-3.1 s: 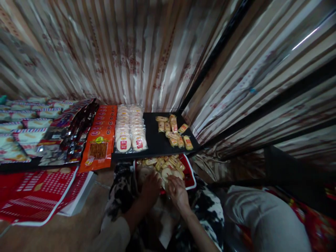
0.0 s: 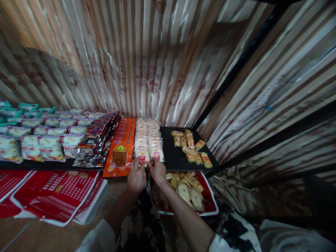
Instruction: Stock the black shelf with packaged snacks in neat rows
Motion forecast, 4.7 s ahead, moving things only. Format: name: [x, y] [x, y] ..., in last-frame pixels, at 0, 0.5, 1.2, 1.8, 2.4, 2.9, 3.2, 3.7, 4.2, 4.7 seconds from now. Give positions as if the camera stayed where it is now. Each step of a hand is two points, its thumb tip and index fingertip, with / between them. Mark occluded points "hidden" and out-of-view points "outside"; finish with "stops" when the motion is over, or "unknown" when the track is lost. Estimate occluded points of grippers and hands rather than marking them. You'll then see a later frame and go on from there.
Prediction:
round white rice cracker packet: hidden hidden [161, 189] [165, 190] [165, 173] [160, 167] [164, 167] [162, 181] [160, 165] [157, 159]
left hand: [142, 169]/[146, 162] [142, 168]/[147, 161] [160, 198]/[162, 189] [161, 191]/[165, 186] [156, 173]/[157, 166] [154, 170]/[153, 166] [159, 174]/[157, 170] [156, 180]/[161, 177] [147, 166]/[149, 160] [146, 164]/[146, 158]
right hand: [147, 162]/[148, 163] [157, 169]/[156, 171] [169, 201]/[165, 192] [170, 193]/[168, 184] [168, 176]/[167, 175] [163, 168]/[163, 168] [165, 171]/[164, 173] [167, 182]/[167, 173] [164, 162]/[163, 162] [159, 160]/[160, 153]

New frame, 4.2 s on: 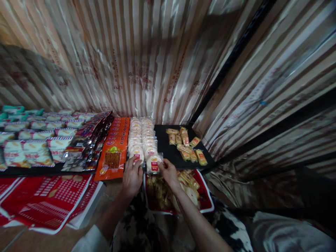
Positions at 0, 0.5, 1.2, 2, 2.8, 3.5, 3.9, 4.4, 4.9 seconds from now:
round white rice cracker packet: [154, 165] [151, 160] [151, 157] stops
round white rice cracker packet: [193, 197] [193, 197] [193, 197] [193, 197] [192, 196] [179, 197] [166, 212] [149, 203] [143, 179]
left hand: [140, 167]/[142, 161] [140, 165]/[140, 158] [139, 165]/[140, 159] [139, 166]/[139, 159] [162, 210]/[168, 205] [161, 205]/[162, 196] [164, 206]/[161, 197] [148, 207]/[146, 204] [136, 191]/[132, 183]
right hand: [158, 162]/[157, 162] [153, 160]/[154, 152] [149, 160]/[152, 152] [150, 159]/[152, 151] [193, 204]/[191, 197] [192, 202]/[189, 196] [174, 203]/[170, 200] unknown

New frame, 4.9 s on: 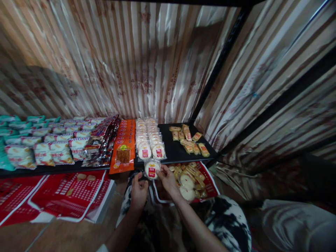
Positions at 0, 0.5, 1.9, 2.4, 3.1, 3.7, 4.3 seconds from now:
round white rice cracker packet: [152, 169] [146, 157] stops
round white rice cracker packet: [187, 182] [187, 182] hidden [187, 176] [167, 183] [161, 173] [160, 157]
left hand: [147, 181]/[143, 174] [145, 170]/[147, 160] [151, 175]/[154, 166] [158, 184]/[164, 179] unknown
right hand: [156, 170]/[157, 167] [151, 157]/[151, 153] unknown

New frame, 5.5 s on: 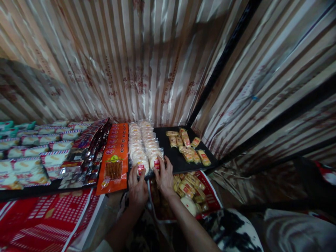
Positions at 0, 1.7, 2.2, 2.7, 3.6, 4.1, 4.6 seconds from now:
round white rice cracker packet: [188, 206] [187, 206] [184, 207] [164, 209] [151, 195] [147, 195] [144, 189]
right hand: [156, 168]/[158, 157] [190, 203]/[194, 195] [187, 200]/[187, 197] [167, 199]/[167, 188] [157, 195]/[160, 188] [154, 192]/[156, 185] [148, 186]/[149, 181]

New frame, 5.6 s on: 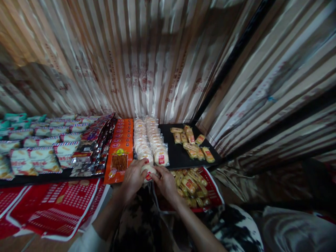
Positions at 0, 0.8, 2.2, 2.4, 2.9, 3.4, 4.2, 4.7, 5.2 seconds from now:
round white rice cracker packet: [161, 158] [160, 157] [159, 152] [159, 152] [159, 151] [159, 151] [160, 151] [160, 152] [162, 156]
round white rice cracker packet: [149, 172] [148, 164] [146, 159] [146, 161] [147, 162] [147, 162] [148, 158] [147, 159] [149, 162]
left hand: [144, 169]/[147, 161] [144, 167]/[143, 157] [144, 161]/[141, 152] [136, 148]/[134, 144] [140, 146]/[137, 143] [141, 147]/[137, 142] [149, 175]/[151, 164] [150, 175]/[150, 165] [152, 176]/[150, 165]
right hand: [151, 174]/[150, 169] [157, 163]/[159, 154] [148, 158]/[151, 147] [148, 158]/[152, 147] [148, 158]/[152, 147] [149, 157]/[152, 146] [150, 157]/[153, 146] [157, 157]/[158, 146] [162, 158]/[165, 148]

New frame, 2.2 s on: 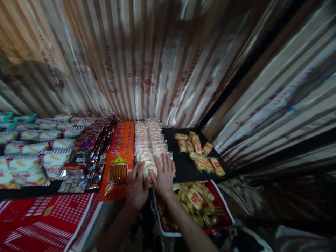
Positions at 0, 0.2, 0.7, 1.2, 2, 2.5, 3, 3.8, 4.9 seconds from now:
left hand: [147, 174]/[143, 162] [137, 159]/[135, 152] [142, 155]/[138, 150] [143, 155]/[139, 150] [152, 190]/[155, 178] [153, 191]/[153, 178] [155, 192]/[154, 178] [152, 190]/[153, 176] [150, 188]/[153, 174]
right hand: [151, 169]/[155, 157] [151, 169]/[155, 157] [151, 169]/[155, 157] [152, 169]/[156, 156] [153, 169]/[158, 156] [162, 169]/[163, 156] [168, 170]/[171, 159] [167, 169]/[169, 158] [157, 174]/[161, 161]

